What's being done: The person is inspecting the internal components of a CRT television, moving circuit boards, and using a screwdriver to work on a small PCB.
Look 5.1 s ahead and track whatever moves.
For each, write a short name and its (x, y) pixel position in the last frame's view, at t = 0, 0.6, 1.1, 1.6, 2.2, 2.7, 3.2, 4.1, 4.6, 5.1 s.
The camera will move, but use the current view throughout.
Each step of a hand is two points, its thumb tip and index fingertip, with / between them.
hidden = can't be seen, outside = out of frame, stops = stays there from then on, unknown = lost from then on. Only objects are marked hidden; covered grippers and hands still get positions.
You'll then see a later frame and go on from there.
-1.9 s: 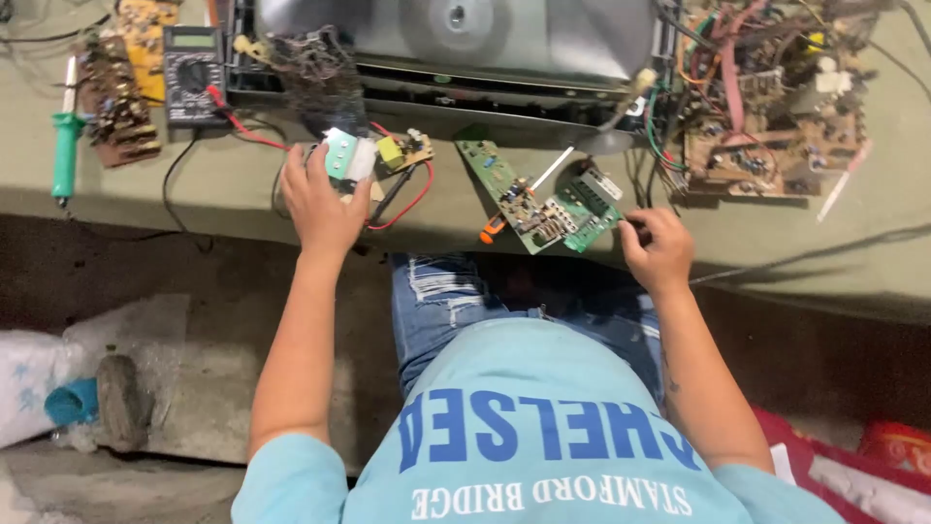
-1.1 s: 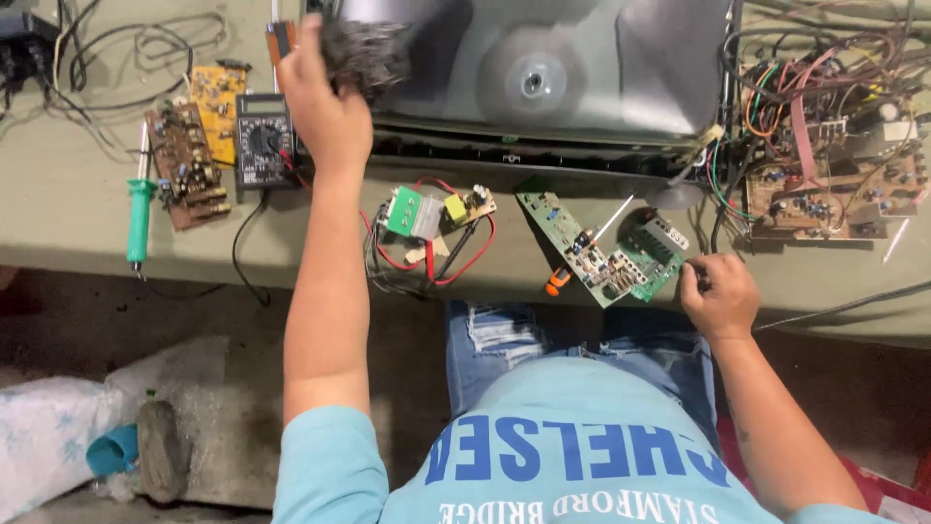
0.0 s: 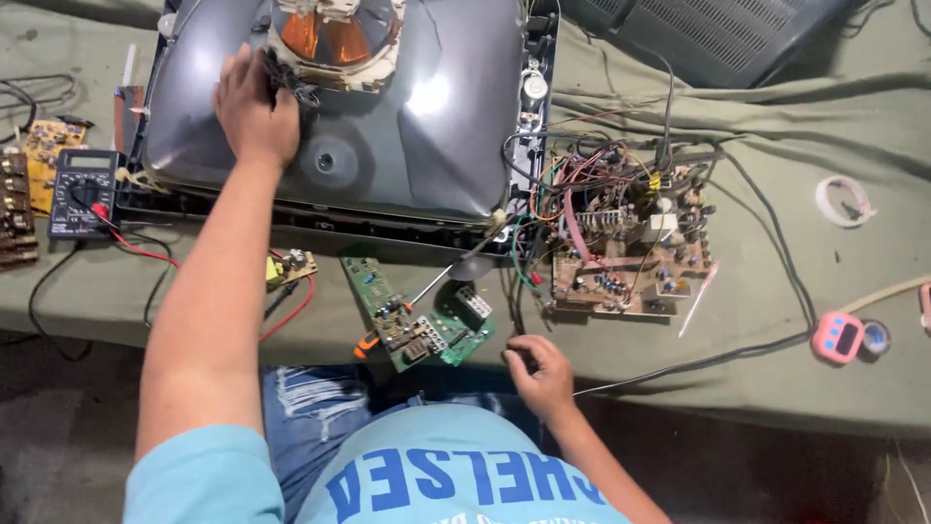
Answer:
dark frayed cleaning cloth: (284, 80) (300, 75) (299, 86) (370, 187) (313, 189) (250, 102) (204, 59) (376, 204) (490, 174) (444, 100)
left hand: (281, 86)/(268, 43) (323, 84)/outside (319, 85)/(269, 15) (385, 195)/(358, 127) (319, 194)/(288, 137) (255, 118)/(233, 55) (206, 57)/(187, 16) (381, 210)/(388, 149) (372, 270)/(376, 246) (359, 328)/(363, 321)
right hand: (508, 353)/(509, 345) (516, 354)/(516, 351) (517, 346)/(517, 345) (512, 346)/(513, 345) (529, 346)/(529, 345) (465, 221)/(461, 220) (399, 111)/(449, 69) (419, 243)/(442, 177) (497, 162)/(502, 130) (415, 133)/(437, 142)

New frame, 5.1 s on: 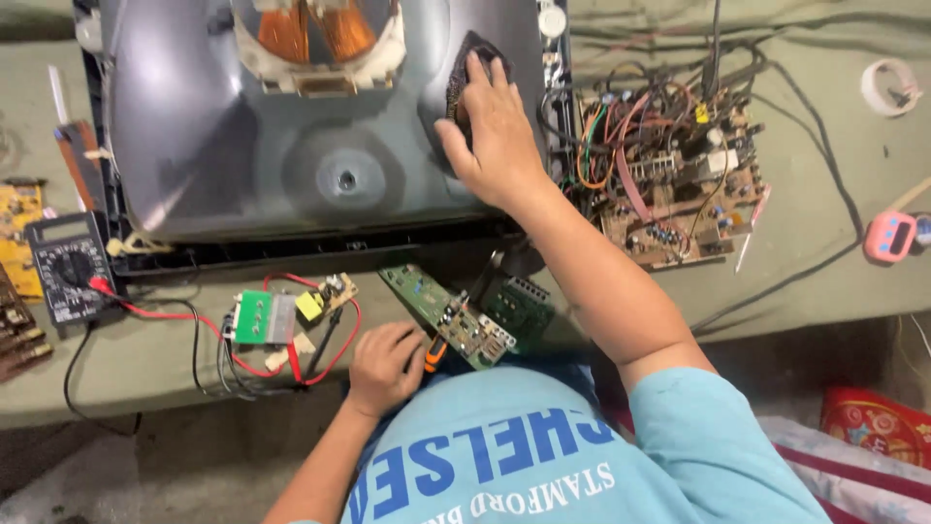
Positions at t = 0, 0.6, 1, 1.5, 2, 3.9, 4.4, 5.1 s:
dark frayed cleaning cloth: (471, 76) (470, 74) outside outside (457, 105) (437, 15) (439, 46) (444, 28)
right hand: (444, 124)/(467, 127) (425, 153)/(448, 67) (440, 33)/outside (427, 63)/outside (416, 198)/(435, 103) (363, 102)/(410, 12) (369, 140)/(408, 46) (413, 62)/outside

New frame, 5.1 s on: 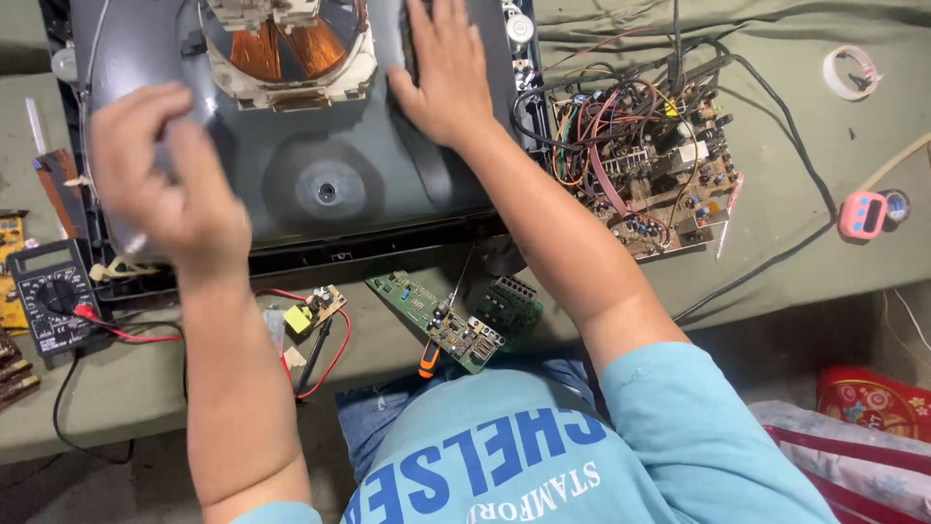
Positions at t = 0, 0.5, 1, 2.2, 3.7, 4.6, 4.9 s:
dark frayed cleaning cloth: (417, 36) (432, 51) (446, 50) (462, 162) (459, 66) (450, 98) (434, 114)
small green circuit module with heatsink and black wires: (274, 329) (274, 329) (274, 329) (274, 329) (240, 344) (132, 291) (121, 180)
orange-handled screwdriver: (429, 358) (429, 358) (429, 358) (425, 343) (391, 316) stops
left hand: (191, 124)/(199, 116) (269, 104)/(231, 75) (310, 139)/(234, 94) (431, 354)/(419, 343) (308, 344)/(245, 316) (141, 281)/(163, 264) (109, 178)/(162, 150)
right hand: (390, 70)/outside (400, 104)/(415, 41) (406, 113)/(431, 48) (429, 181)/(460, 114) (422, 124)/(460, 42) (412, 150)/(450, 77) (403, 172)/(430, 93)

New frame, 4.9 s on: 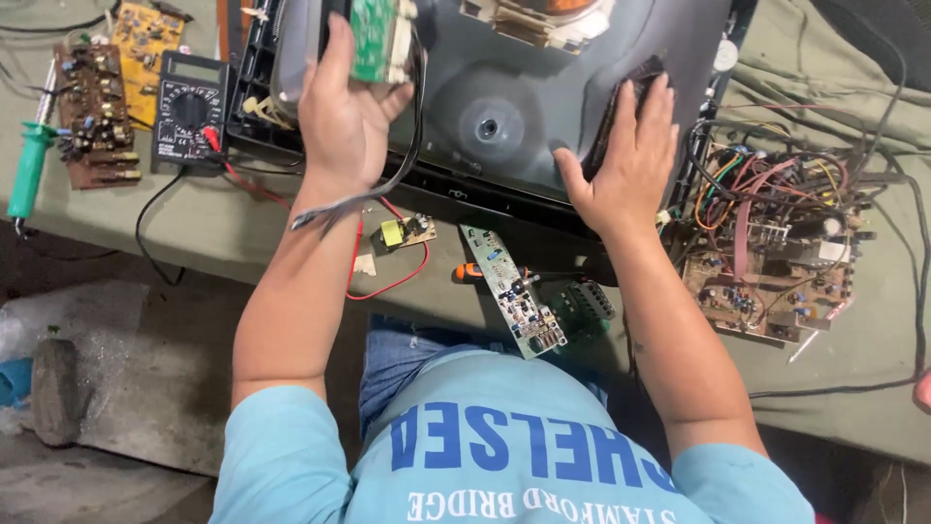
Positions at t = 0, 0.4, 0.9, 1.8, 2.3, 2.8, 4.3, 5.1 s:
dark frayed cleaning cloth: (623, 105) (633, 88) (635, 107) (637, 137) (646, 114) (655, 91) hidden hidden
small green circuit module with heatsink and black wires: (372, 35) (392, 6) (412, 21) (384, 55) (253, 141) (310, 135) (349, 197) (345, 190)
left hand: (336, 28)/(377, 23) (348, 2)/outside outside (351, 53)/(354, 33) (227, 151)/(236, 147) (274, 135)/(267, 122) (332, 174)/(321, 162) (335, 170)/(327, 161)
right hand: (560, 146)/(630, 83) (571, 126)/(641, 64) (479, 150)/(538, 76) (568, 158)/(651, 112) (579, 95)/(624, 54) (554, 95)/(644, 37) (536, 146)/(612, 70) (609, 88)/(658, 44)

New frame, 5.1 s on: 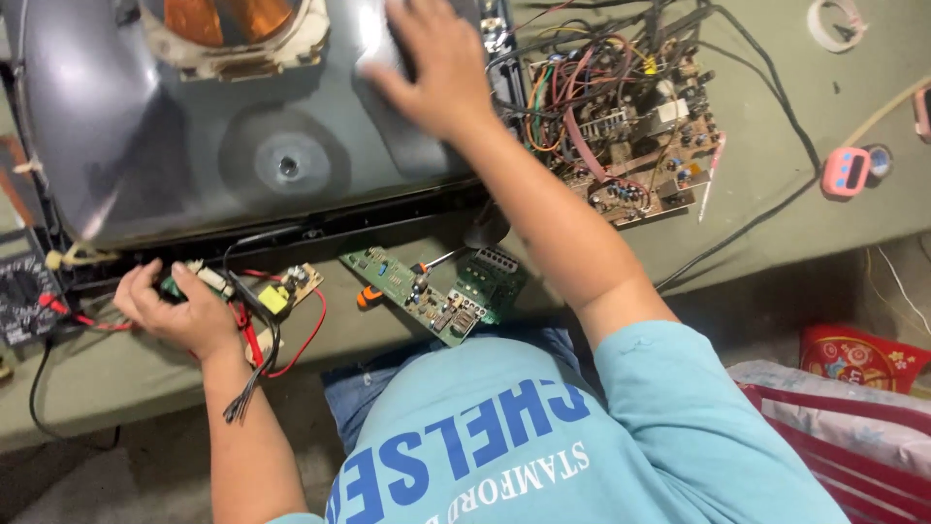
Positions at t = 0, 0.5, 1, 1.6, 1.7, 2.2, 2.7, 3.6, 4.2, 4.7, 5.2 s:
dark frayed cleaning cloth: hidden hidden (410, 110) (399, 75) (398, 83) (404, 42) (390, 21) (405, 47) (391, 110) (418, 72) (411, 84)
left hand: (171, 270)/(157, 266) (117, 293)/(96, 284) outside outside outside outside (188, 108)/(121, 74) (201, 114)/(127, 79) (209, 123)/(134, 93) (214, 145)/(128, 114) (217, 149)/(156, 145)
right hand: (369, 70)/(388, 8) (383, 176)/(398, 90) (379, 153)/(407, 71) (365, 118)/(400, 31) (364, 122)/(399, 37) (363, 77)/outside (414, 43)/outside (384, 97)/(410, 20) (369, 177)/(393, 91) (396, 128)/(421, 45) (379, 133)/(403, 39)

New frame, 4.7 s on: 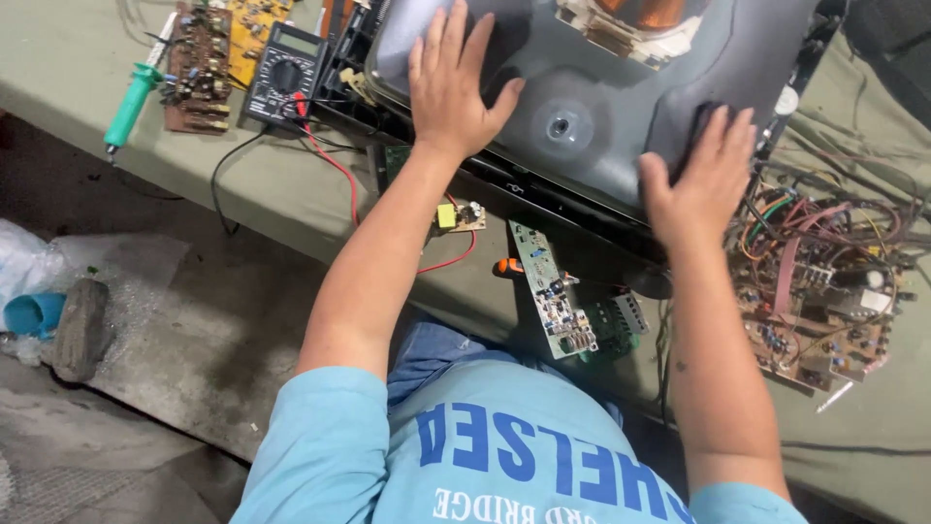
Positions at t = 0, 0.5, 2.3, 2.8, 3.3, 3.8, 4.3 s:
dark frayed cleaning cloth: (706, 128) (694, 134) hidden hidden (681, 98) (616, 157) (685, 98)
left hand: (518, 77)/(490, 18) (516, 82)/(479, 50) outside/(454, 5) outside outside (516, 23)/outside (522, 28)/outside
right hand: (648, 157)/(725, 111) (636, 152)/(717, 98) (663, 77)/(728, 32) outside (617, 122)/(683, 75) (621, 168)/(617, 144) (647, 120)/(695, 68)

